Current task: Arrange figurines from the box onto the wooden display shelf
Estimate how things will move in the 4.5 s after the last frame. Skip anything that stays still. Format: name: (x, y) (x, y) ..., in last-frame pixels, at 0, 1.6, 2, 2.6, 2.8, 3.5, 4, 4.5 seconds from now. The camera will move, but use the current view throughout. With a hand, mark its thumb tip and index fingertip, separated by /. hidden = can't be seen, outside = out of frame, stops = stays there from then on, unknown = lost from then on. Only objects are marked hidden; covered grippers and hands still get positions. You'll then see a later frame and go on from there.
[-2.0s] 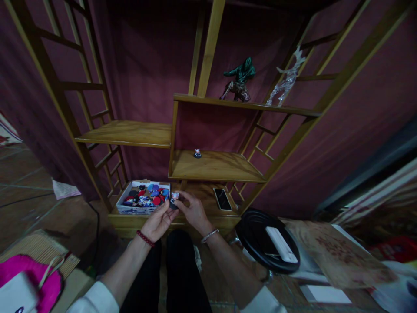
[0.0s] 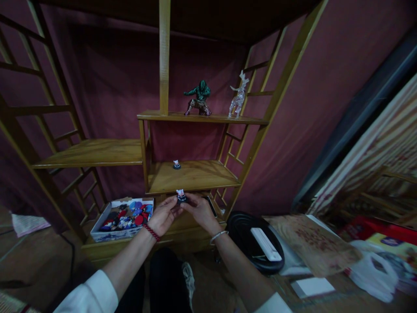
small white cat figurine on dark round base: (181, 197) (197, 177) (198, 172) (198, 168) (198, 167) (195, 164) stops
left hand: (178, 199)/(178, 197) (194, 184)/(194, 180) unknown
right hand: (181, 205)/(180, 195) (197, 185)/(197, 178) (198, 179)/(198, 173) (198, 173)/(198, 169) (197, 172)/(197, 168) (195, 170)/(194, 165) stops

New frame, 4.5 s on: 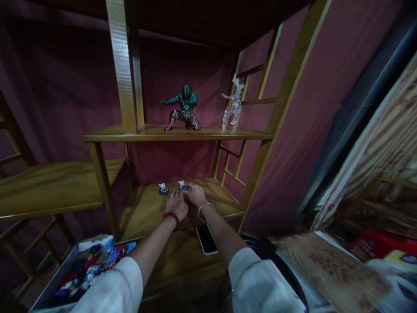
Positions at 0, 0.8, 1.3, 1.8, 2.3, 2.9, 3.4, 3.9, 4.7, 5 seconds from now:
left hand: (182, 202)/(182, 191) (183, 202)/(183, 191) (184, 204)/(184, 192) (184, 204)/(184, 192) (184, 204)/(185, 193) (185, 204)/(184, 193) (184, 204)/(184, 193) (183, 204)/(184, 193) (186, 204)/(189, 199) (183, 212)/(186, 209)
right hand: (183, 192)/(182, 187) (183, 192)/(182, 187) (183, 188)/(182, 184) (184, 187)/(182, 184) (184, 188)/(182, 185) (187, 189)/(183, 185) (187, 189)/(183, 185) (190, 191)/(187, 188) (188, 197)/(183, 194) (185, 204)/(178, 201)

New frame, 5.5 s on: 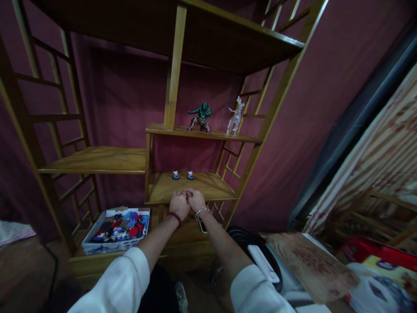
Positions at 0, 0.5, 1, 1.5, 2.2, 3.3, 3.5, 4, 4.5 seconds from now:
left hand: (186, 197)/(188, 195) (179, 206)/(182, 202) (162, 224)/(166, 221) (144, 234)/(148, 229) (131, 236)/(134, 234) unknown
right hand: (189, 194)/(182, 192) (183, 200)/(177, 199) (167, 222)/(162, 217) (151, 232)/(143, 230) (142, 233)/(134, 230) (145, 230)/(138, 230) stops

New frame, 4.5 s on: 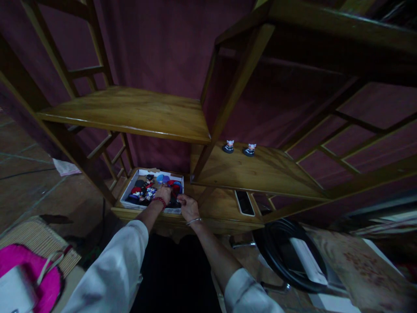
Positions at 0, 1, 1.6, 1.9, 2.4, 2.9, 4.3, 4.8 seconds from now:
left hand: (171, 193)/(173, 194) (165, 193)/(169, 196) (158, 204)/(161, 201) (158, 203)/(159, 203) (158, 195)/(157, 194) (158, 189)/(158, 185) (168, 207)/(169, 203) (171, 203)/(170, 201)

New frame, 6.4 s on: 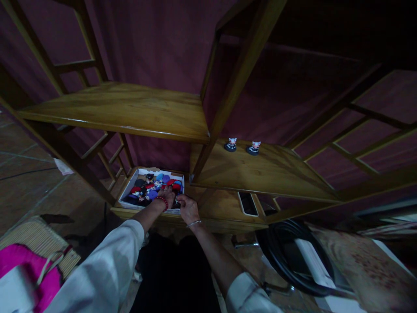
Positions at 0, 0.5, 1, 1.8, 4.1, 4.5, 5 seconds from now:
left hand: (172, 201)/(172, 199) (175, 204)/(173, 198) (176, 203)/(174, 198) (170, 194)/(171, 195) (141, 193)/(143, 194) (142, 193)/(144, 194) (138, 197)/(142, 195)
right hand: (183, 203)/(175, 201) (183, 203)/(175, 200) (182, 202)/(175, 200) (182, 202)/(175, 201) (174, 203)/(169, 202) (173, 195)/(169, 195) (175, 194)/(170, 191)

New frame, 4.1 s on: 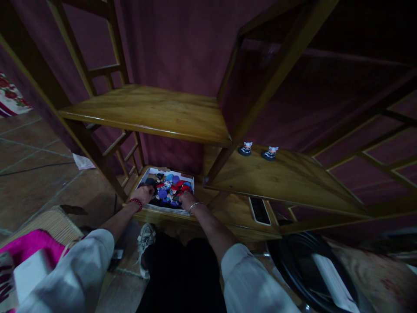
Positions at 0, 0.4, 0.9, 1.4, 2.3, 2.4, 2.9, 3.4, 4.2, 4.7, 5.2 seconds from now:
left hand: (153, 192)/(154, 193) (153, 192)/(155, 193) (150, 195)/(153, 194) (150, 201)/(155, 193) (152, 189)/(151, 183) (152, 188)/(151, 183) (151, 184)/(152, 181) (161, 194)/(159, 194) (158, 196)/(158, 194) (155, 203)/(154, 199) (160, 195)/(160, 187)
right hand: (184, 204)/(179, 203) (184, 196)/(179, 195) stops

